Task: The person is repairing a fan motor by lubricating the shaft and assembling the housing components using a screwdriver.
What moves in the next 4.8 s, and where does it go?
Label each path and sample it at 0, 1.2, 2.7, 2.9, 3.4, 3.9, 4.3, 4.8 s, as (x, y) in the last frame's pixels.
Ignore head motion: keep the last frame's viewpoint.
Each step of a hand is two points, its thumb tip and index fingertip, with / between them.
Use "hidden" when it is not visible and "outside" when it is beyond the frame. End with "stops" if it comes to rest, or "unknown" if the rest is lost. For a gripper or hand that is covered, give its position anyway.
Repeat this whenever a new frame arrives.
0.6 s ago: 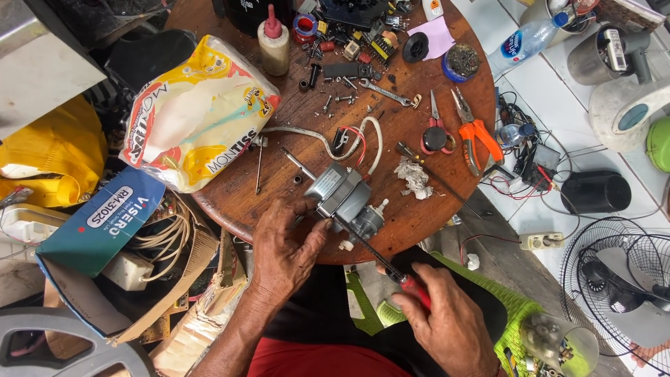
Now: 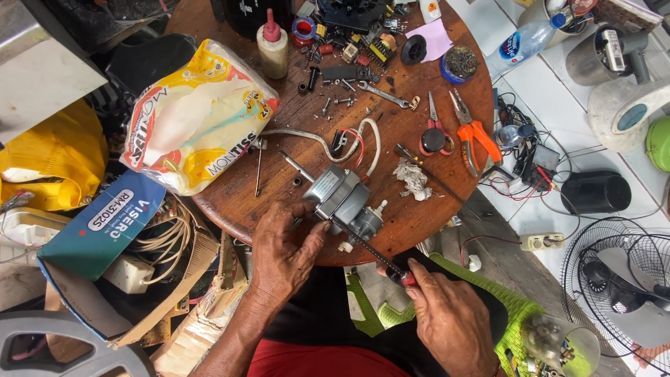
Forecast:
red-handled screwdriver: (392, 267) (389, 272) (383, 268) (385, 274) (386, 264) (382, 278) (382, 263) (383, 282)
left hand: (325, 225)/(314, 209) (326, 229)/(314, 211) (325, 228)/(315, 208) (325, 229)/(315, 209) (339, 236)/(319, 183) (331, 238)/(316, 205) (331, 234)/(312, 203) (327, 235)/(311, 201)
right hand: (406, 292)/(413, 263) (393, 302)/(408, 270) (395, 302)/(391, 266) (401, 300)/(385, 267) (409, 294)/(399, 264) (403, 305)/(386, 277) (416, 299)/(396, 273) (402, 308)/(385, 276)

